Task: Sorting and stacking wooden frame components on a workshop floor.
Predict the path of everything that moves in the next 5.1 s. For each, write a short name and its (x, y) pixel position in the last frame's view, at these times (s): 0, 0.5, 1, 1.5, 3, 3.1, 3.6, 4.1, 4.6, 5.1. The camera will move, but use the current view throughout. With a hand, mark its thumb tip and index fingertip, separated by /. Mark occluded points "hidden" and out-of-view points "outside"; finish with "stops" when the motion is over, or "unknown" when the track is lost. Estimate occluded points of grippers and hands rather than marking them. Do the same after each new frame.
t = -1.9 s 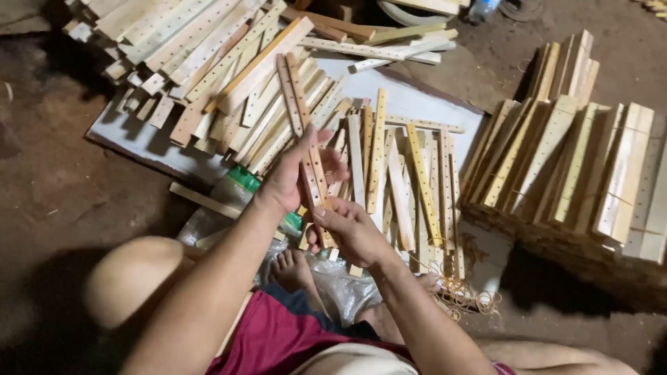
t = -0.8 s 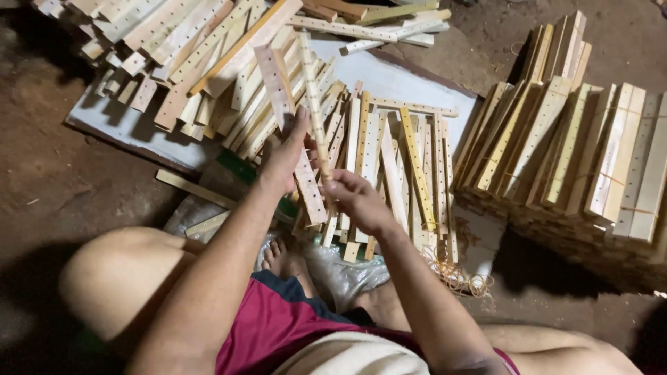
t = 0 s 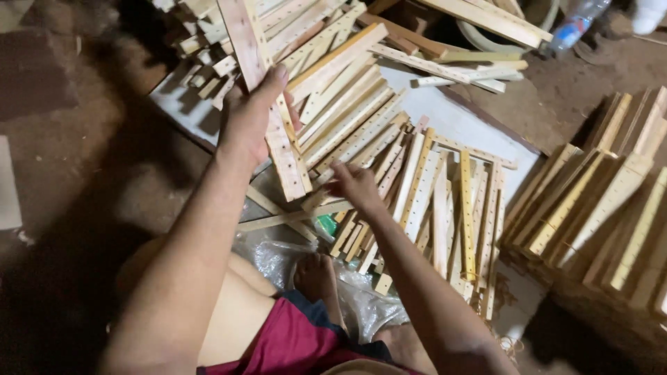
bundle of drilled wooden slats: (265, 94) (227, 56) (230, 57) (239, 60) (252, 61) (255, 64) (248, 57) (258, 61) (289, 77) (309, 99)
pale slat with dark streak: (274, 92) (230, 51) (237, 51) (246, 55) (258, 56) (261, 59) (255, 53) (265, 56) (298, 75) hidden
wide orange-edged slat: (329, 67) (329, 67) (329, 67) (328, 59) (366, 119) stops
cream drilled slat: hidden hidden hidden hidden hidden hidden hidden hidden (372, 118) (323, 90)
left hand: (285, 70)/(288, 96) (248, 35)/(252, 60) (253, 36)/(257, 59) (263, 44)/(266, 67) (274, 42)/(273, 61) (272, 44)/(279, 68) (274, 45)/(276, 66) (284, 49)/(284, 68) (318, 69)/(311, 85) (342, 98)/(335, 104)
right hand: (332, 162)/(326, 177) (299, 104)/(313, 105) (325, 92)/(339, 96) (303, 54)/(319, 86) (366, 150)/(371, 161) (355, 136)/(369, 133) (323, 102)/(331, 110) (316, 95)/(323, 111) (378, 136)/(362, 132) (334, 148)/(330, 156)

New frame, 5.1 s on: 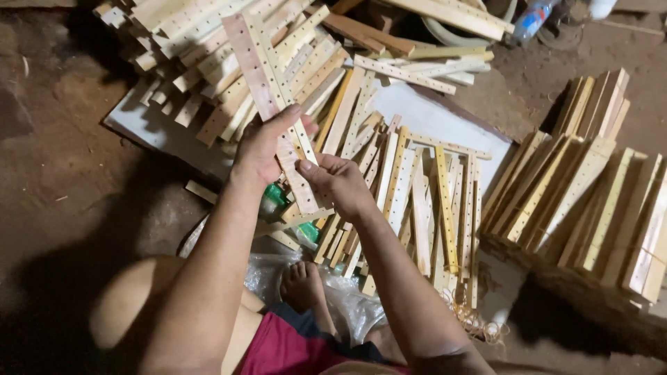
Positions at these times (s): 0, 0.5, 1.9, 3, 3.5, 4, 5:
bundle of drilled wooden slats: (273, 115) (244, 93) (220, 94) (267, 122) (273, 127) (298, 132) (283, 142)
cream drilled slat: (286, 104) (255, 93) (234, 91) (281, 120) (286, 125) (311, 133) (300, 140)
pink drilled slat: hidden hidden (386, 160) (382, 171) (385, 194) stops
plain tan slat: hidden hidden hidden hidden hidden (405, 186) (287, 149)
left hand: (306, 111)/(301, 116) (252, 78)/(267, 99) (223, 72)/(239, 73) (273, 98)/(283, 107) (279, 100)/(287, 111) (270, 105)/(302, 103) (289, 120)/(290, 111)
right hand: (302, 163)/(301, 170) (325, 152)/(319, 170) (333, 183)/(331, 190) (371, 208)/(370, 213) (341, 194)/(338, 209) (417, 194)/(411, 179) (383, 166)/(381, 190)

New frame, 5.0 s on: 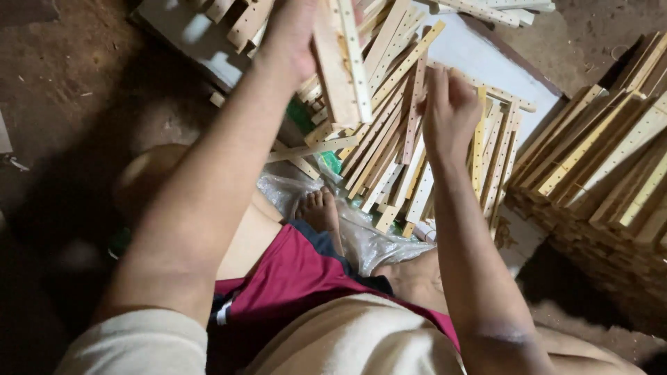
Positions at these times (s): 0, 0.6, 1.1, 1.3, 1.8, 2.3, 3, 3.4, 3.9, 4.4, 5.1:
bundle of drilled wooden slats: (328, 26) (327, 35) (345, 47) (345, 46) (346, 46) (351, 45) (358, 53) (365, 54) (369, 58) (412, 61) (383, 52)
cream drilled slat: (347, 26) (343, 33) (362, 49) (361, 48) (362, 46) (368, 45) (373, 56) (379, 56) (384, 61) hidden hidden
plain tan slat: (331, 36) (322, 43) (341, 57) (340, 55) (341, 54) (347, 50) (353, 60) (360, 60) (365, 65) hidden hidden
reddish-brown drilled slat: hidden (398, 127) (439, 132) (448, 128) (499, 135) stops
light brown slat: hidden hidden hidden hidden hidden (425, 143) (443, 125) (451, 144) stops
whitish wooden slat: hidden hidden hidden hidden hidden hidden hidden hidden (446, 146) (425, 50) (372, 62)
left hand: outside outside/(353, 9) (367, 10)/(369, 18) (365, 8)/(367, 24) (367, 9)/(368, 18) (376, 16)/(373, 25) (382, 25)/(380, 35) (391, 29)/(388, 36) (399, 34)/(381, 38) (391, 35)/(418, 65) (403, 46)/(396, 61)
right hand: (433, 70)/(425, 100) (389, 173)/(390, 180) (421, 181)/(417, 192) (438, 181)/(434, 189) (413, 155)/(410, 169) (427, 180)/(417, 183) (438, 171)/(464, 163) (421, 179)/(418, 187) (455, 175)/(446, 188) (409, 132)/(421, 119) (403, 126)/(404, 116)

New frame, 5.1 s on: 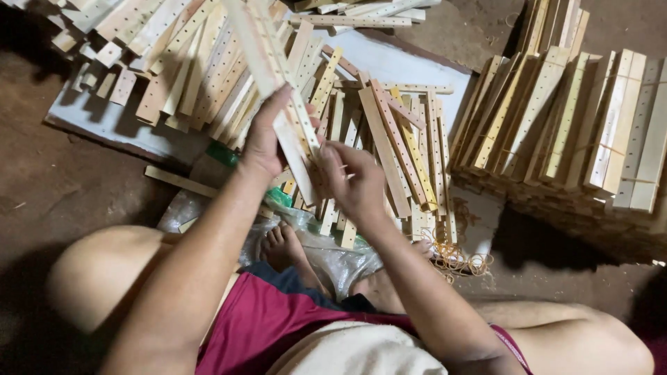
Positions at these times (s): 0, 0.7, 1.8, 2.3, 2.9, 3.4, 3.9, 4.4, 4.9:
bundle of drilled wooden slats: (276, 94) (281, 93) (278, 87) (283, 95) (286, 91) (281, 56) (287, 52) (348, 75) (350, 70)
cream drilled slat: hidden (298, 93) (293, 83) hidden hidden (297, 52) (303, 52) hidden hidden
pink drilled slat: (377, 90) (377, 90) (401, 66) (287, 88) (287, 81) (279, 42) (289, 36) hidden hidden
whitish wooden slat: (271, 104) (273, 93) (270, 89) (274, 97) (275, 94) (270, 59) (278, 55) (334, 61) (337, 70)
olive-yellow drilled slat: outside outside outside outside outside outside outside (356, 72) (358, 65)
left hand: (289, 85)/(297, 95) (292, 82)/(296, 92) (287, 72)/(295, 84) (297, 83)/(299, 90) (299, 84)/(309, 92) (289, 40)/(312, 62) (301, 42)/(315, 63) (361, 30)/(363, 48) (365, 55)/(381, 74)
right hand: (317, 153)/(318, 143) (409, 154)/(401, 162) (394, 154)/(399, 168) (319, 191)/(326, 162) (319, 184)/(306, 146) (391, 17)/(393, 24) outside (362, 11)/(366, 1) (465, 104)/(447, 92)

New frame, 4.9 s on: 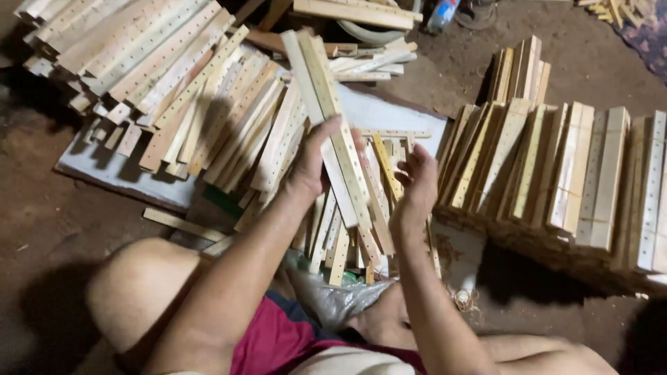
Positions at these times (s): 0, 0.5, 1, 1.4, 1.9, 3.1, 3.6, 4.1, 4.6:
bundle of drilled wooden slats: (329, 129) (347, 150) (372, 198) (392, 216) (400, 245) (387, 248) (393, 195) (383, 254) (392, 219)
whitish wooden slat: (318, 129) (334, 144) (361, 195) hidden hidden hidden hidden hidden hidden
olive-yellow drilled slat: (335, 127) (354, 154) (383, 207) (402, 224) (413, 257) hidden hidden hidden hidden
orange rubber band: hidden hidden (431, 261) (430, 248) (444, 231) (432, 229) (387, 140) (372, 216) (359, 279)
left hand: (340, 118)/(357, 130) (350, 144)/(368, 156) (398, 183)/(395, 180) (419, 210)/(418, 203) (440, 254)/(440, 238) (423, 269)/(424, 237) (411, 161)/(394, 159) (411, 302)/(398, 271) (433, 209)/(412, 205)
right hand: (428, 160)/(415, 146) (325, 240)/(334, 190) (425, 242)/(428, 231) (424, 236)/(423, 236) (438, 229)/(439, 234) (577, 199)/(543, 167) (393, 277)/(391, 258) (426, 273)/(416, 257) (448, 262)/(450, 257)

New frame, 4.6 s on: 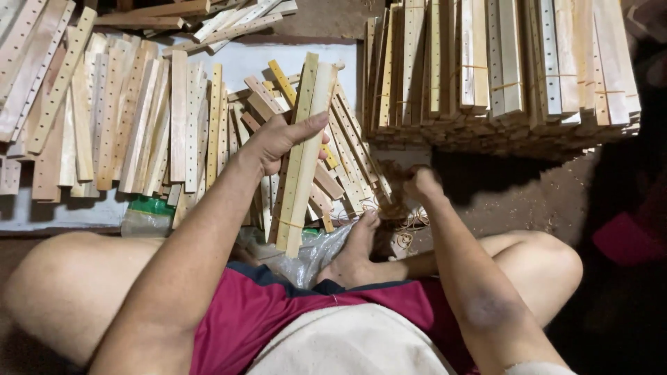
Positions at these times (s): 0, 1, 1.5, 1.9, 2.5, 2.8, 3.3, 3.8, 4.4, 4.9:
bundle of drilled wooden slats: (303, 154) (260, 168) (211, 186) (210, 167) (214, 152) (166, 107) (167, 102) (297, 76) (513, 4) (501, 20)
orange rubber band: (291, 224) (257, 239) (218, 242) (237, 213) (263, 172) (275, 152) hidden hidden hidden hidden
left hand: (333, 127)/(323, 134) (292, 131)/(299, 130) (280, 145)/(274, 129) (307, 157)/(279, 119) (276, 130)/(256, 102) (131, 50)/(142, 54) (173, 40)/(187, 57) (319, 62)/(285, 71) (519, 47)/(500, 58) (371, 45)/(391, 51)
right hand: (404, 183)/(405, 179) (313, 93)/(315, 105) (267, 105)/(268, 113) (148, 33)/(171, 23) outside (357, 131)/(324, 126) (240, 183)/(245, 116) (306, 162)/(328, 119) (492, 61)/(503, 60) (377, 47)/(379, 27)

